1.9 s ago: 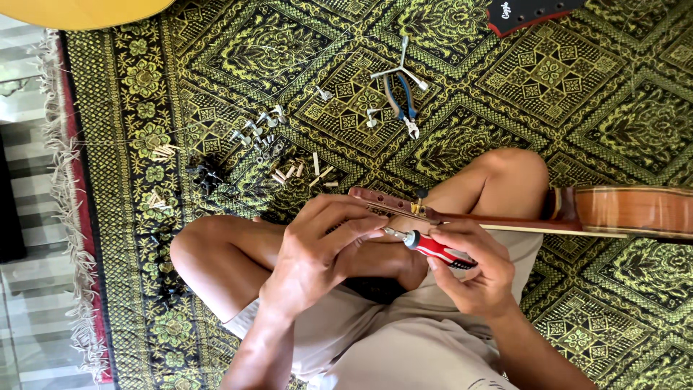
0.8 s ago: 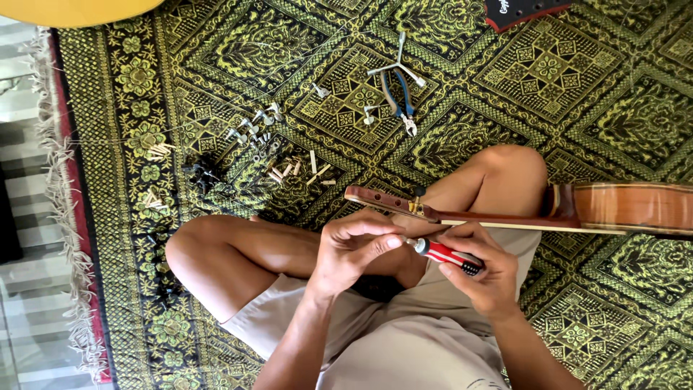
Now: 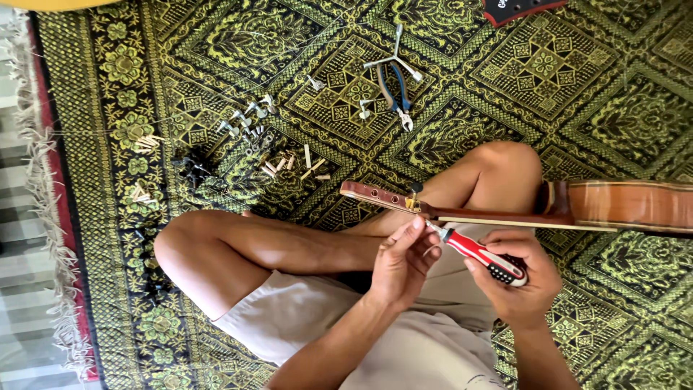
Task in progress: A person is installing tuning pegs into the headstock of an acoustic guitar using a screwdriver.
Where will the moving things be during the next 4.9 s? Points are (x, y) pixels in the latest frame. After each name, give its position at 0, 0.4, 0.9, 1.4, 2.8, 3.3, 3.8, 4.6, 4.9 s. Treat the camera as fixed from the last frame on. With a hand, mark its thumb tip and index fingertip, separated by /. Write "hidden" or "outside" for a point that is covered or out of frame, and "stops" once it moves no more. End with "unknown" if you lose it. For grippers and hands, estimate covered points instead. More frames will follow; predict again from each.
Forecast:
stars-and-stripes screwdriver: (474, 250) (472, 249) (473, 247) (466, 228) (454, 215) (452, 215) stops
left hand: (420, 222)/(427, 221) (423, 216)/(429, 221) (421, 213)/(428, 225) (421, 212)/(431, 222) (411, 230)/(410, 231) (421, 234)/(413, 211) (392, 224)/(387, 215) (374, 195)/(360, 165) (373, 192)/(362, 166)
right hand: (468, 259)/(491, 248) (465, 258)/(486, 248) (464, 254)/(485, 246) (449, 232)/(485, 209) (439, 220)/(469, 190) (437, 219)/(462, 191) (436, 219)/(461, 190) (468, 233)/(462, 191) (456, 229)/(464, 197)

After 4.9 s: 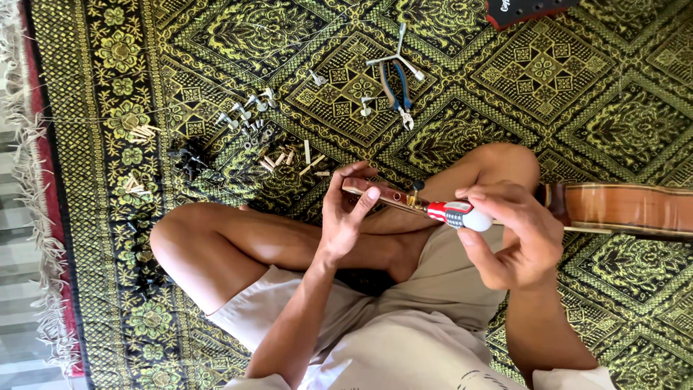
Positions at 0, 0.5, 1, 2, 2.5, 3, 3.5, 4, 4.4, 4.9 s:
left hand: (376, 190)/(365, 164) (375, 192)/(366, 168) (375, 191)/(366, 168) (398, 216)/(348, 175) (424, 216)/(383, 193) (424, 215)/(379, 192) (422, 214)/(381, 192) (424, 215)/(381, 192) (408, 211)/(379, 191) (407, 210)/(376, 190)
right hand: (462, 228)/(471, 196) (481, 228)/(476, 198) (473, 218)/(483, 200) (474, 218)/(485, 199) (474, 216)/(485, 195) (470, 219)/(483, 204) (469, 213)/(484, 191) (461, 222)/(485, 194) (460, 218)/(489, 194) (458, 224)/(478, 199)

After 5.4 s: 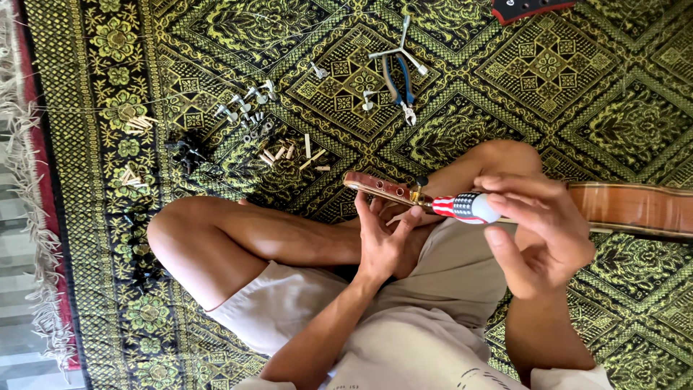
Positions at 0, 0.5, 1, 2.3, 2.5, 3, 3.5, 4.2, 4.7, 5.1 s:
stars-and-stripes screwdriver: (460, 207) (465, 208) (465, 211) (457, 217) (460, 216) (461, 224) (462, 219) stops
left hand: (416, 211)/(379, 185) (418, 213)/(379, 186) (411, 215)/(379, 187) (374, 200)/(377, 178) stops
right hand: (485, 221)/(495, 199) (503, 224)/(500, 202) (495, 227)/(505, 206) (489, 237)/(498, 213) (480, 229)/(505, 213) (481, 243)/(498, 223) (482, 243)/(493, 225) (472, 237)/(501, 217) (470, 230)/(509, 215) (479, 234)/(504, 220)

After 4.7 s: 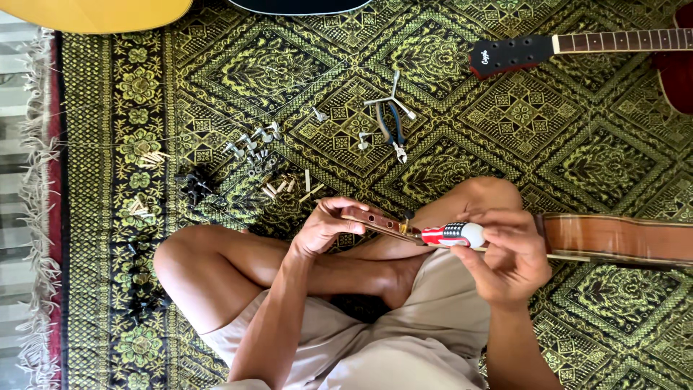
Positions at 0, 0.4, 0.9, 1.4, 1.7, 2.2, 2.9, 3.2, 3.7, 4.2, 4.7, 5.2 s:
right hand: (454, 248)/(486, 233) (461, 251)/(482, 238) (457, 254)/(475, 238) (453, 251)/(481, 237) (460, 259)/(484, 243) (459, 259)/(483, 245) (454, 251)/(478, 240) stops

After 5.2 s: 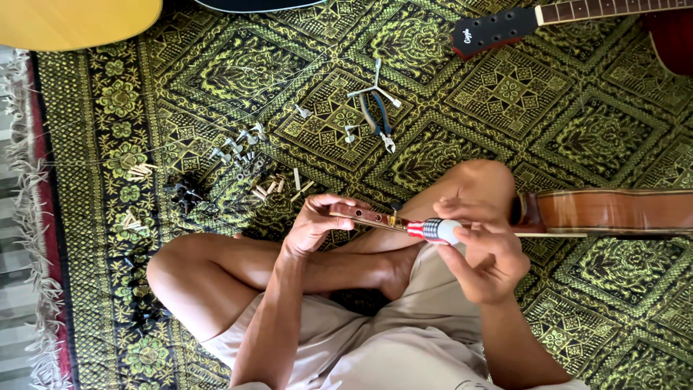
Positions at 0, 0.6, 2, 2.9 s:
stars-and-stripes screwdriver: (430, 230) (431, 228) (436, 235) (469, 221)
brown acoustic guitar: (542, 213) (540, 216) (541, 217) (486, 229)
left hand: (354, 228)/(352, 205) (354, 228)/(353, 204) (363, 239)/(364, 208) (399, 226)/(401, 211)
right hand: (438, 248)/(454, 234) (432, 243)/(461, 226) (445, 246)/(459, 221) (490, 232)/(474, 212)

